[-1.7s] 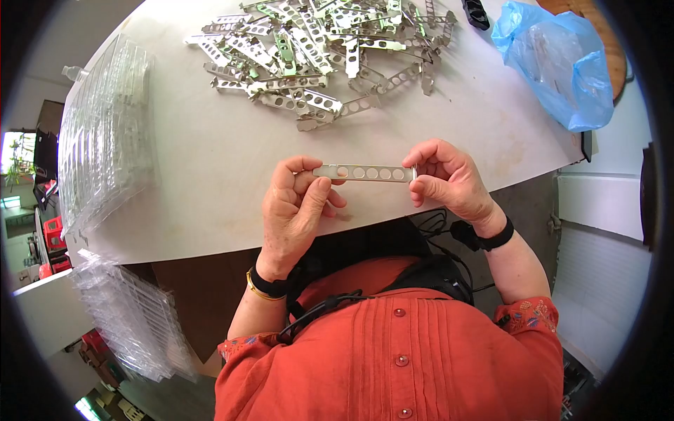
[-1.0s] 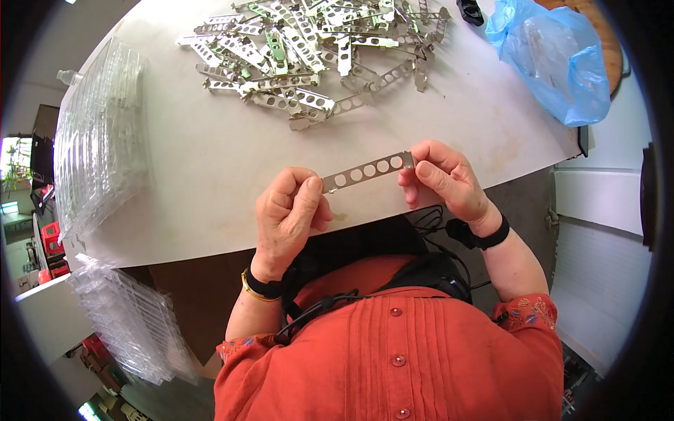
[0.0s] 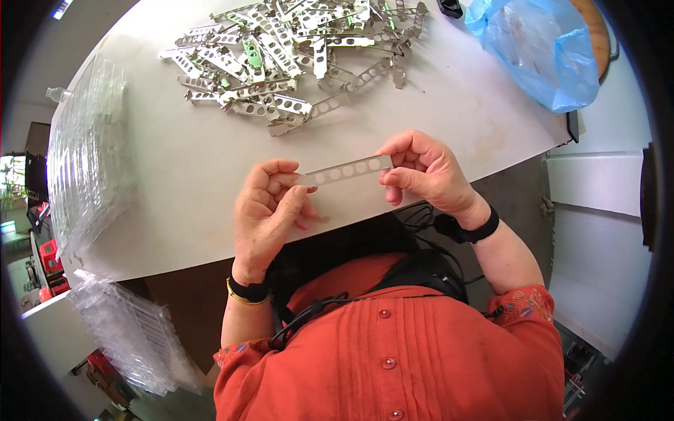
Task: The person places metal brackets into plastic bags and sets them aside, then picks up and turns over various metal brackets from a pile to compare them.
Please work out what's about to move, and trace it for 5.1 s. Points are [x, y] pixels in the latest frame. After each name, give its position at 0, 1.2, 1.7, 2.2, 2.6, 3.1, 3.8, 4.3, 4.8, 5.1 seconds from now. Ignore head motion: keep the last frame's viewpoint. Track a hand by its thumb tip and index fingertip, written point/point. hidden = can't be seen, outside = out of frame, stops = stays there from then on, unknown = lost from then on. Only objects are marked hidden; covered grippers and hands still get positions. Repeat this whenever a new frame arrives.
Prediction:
metal bracket with five holes: [344, 172] [341, 172] [342, 171] [356, 180] [342, 190] [345, 180] [342, 176] [342, 176] [349, 183] [353, 183]
right hand: [389, 175]/[381, 157] [388, 176]/[381, 157] [387, 177]/[382, 157] [362, 218]/[360, 207] [381, 192]/[381, 168] [392, 174]/[383, 163] [388, 171]/[383, 159] [391, 172]/[384, 161] [397, 162]/[399, 180] [401, 162]/[400, 179]

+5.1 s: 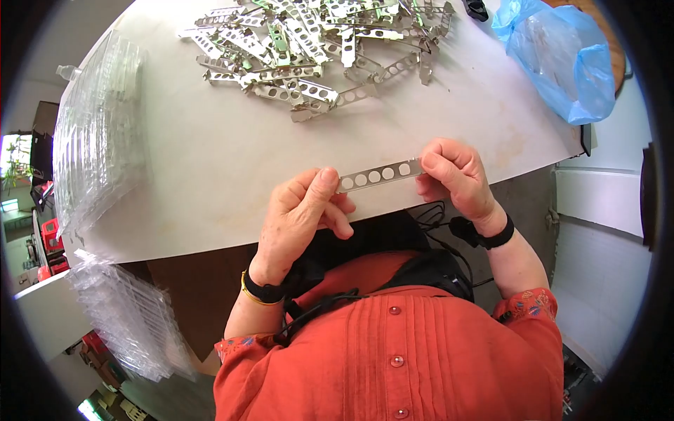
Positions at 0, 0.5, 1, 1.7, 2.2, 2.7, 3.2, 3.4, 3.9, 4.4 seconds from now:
metal bracket with five holes: [377, 176] [322, 176] [312, 180] [313, 181] [313, 181] [312, 182] [312, 180] [305, 183] [301, 187] [301, 187]
metal bracket with five holes: hidden hidden hidden hidden hidden hidden [421, 6] [400, 67] [399, 166] [427, 178]
pile of metal brackets: [316, 48] [316, 48] [306, 34] [308, 35] [300, 30] [300, 27] [326, 48] stops
left hand: [328, 169]/[340, 197] [287, 203]/[286, 194] [285, 206]/[284, 196] [283, 205]/[280, 200] [284, 205]/[280, 201] [284, 206]/[281, 200] [286, 204]/[281, 199] [276, 202]/[271, 195] [358, 200]/[363, 185] [387, 204]/[390, 188]
right hand: [428, 158]/[425, 175] [400, 170]/[391, 155] [341, 121]/[326, 94] [404, 91]/[398, 77] [332, 120]/[321, 105] [323, 112]/[310, 71] [447, 27]/outside [461, 89]/[430, 56] [452, 194]/[430, 140] [462, 170]/[448, 151]

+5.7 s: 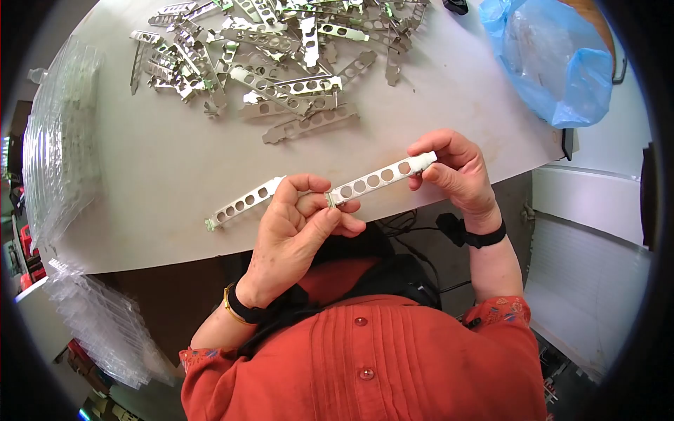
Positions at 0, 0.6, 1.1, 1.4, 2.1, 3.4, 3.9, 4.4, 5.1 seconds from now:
left hand: [334, 209]/[329, 185] [329, 201]/[342, 193] [332, 205]/[342, 198] [333, 204]/[344, 199] [329, 202]/[337, 191] [344, 218]/[348, 210] [343, 224]/[348, 202] [341, 215]/[349, 207] [350, 221]/[353, 201]
right hand: [428, 172]/[414, 149] [427, 160]/[425, 178] [423, 172]/[413, 145] [422, 165]/[410, 144] [424, 165]/[416, 145] stops

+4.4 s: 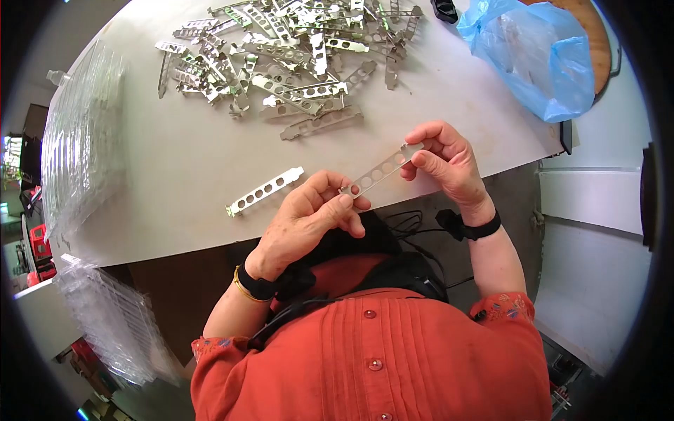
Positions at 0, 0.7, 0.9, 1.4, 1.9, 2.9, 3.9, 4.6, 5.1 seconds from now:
metal bracket with five holes: [264, 191] [264, 191] [264, 191] [264, 191] [269, 184] [302, 179] [305, 181] [294, 177] [307, 175]
metal bracket with five holes: [380, 172] [383, 171] [390, 172] [404, 168] [404, 152] [338, 169] [332, 177] stops
left hand: [348, 196]/[356, 191] [357, 202]/[359, 187] [365, 209]/[366, 192] [378, 219]/[376, 195] [264, 194]/[261, 185] [290, 170]/[300, 175] [296, 166]/[297, 174] [282, 166]/[302, 166] [295, 165]/[313, 169]
right hand: [417, 156]/[411, 140] [419, 156]/[411, 140] [426, 153]/[416, 138] [409, 169]/[402, 165] [413, 151]/[410, 150] [338, 161]/[342, 166] [332, 169]/[336, 173] stops

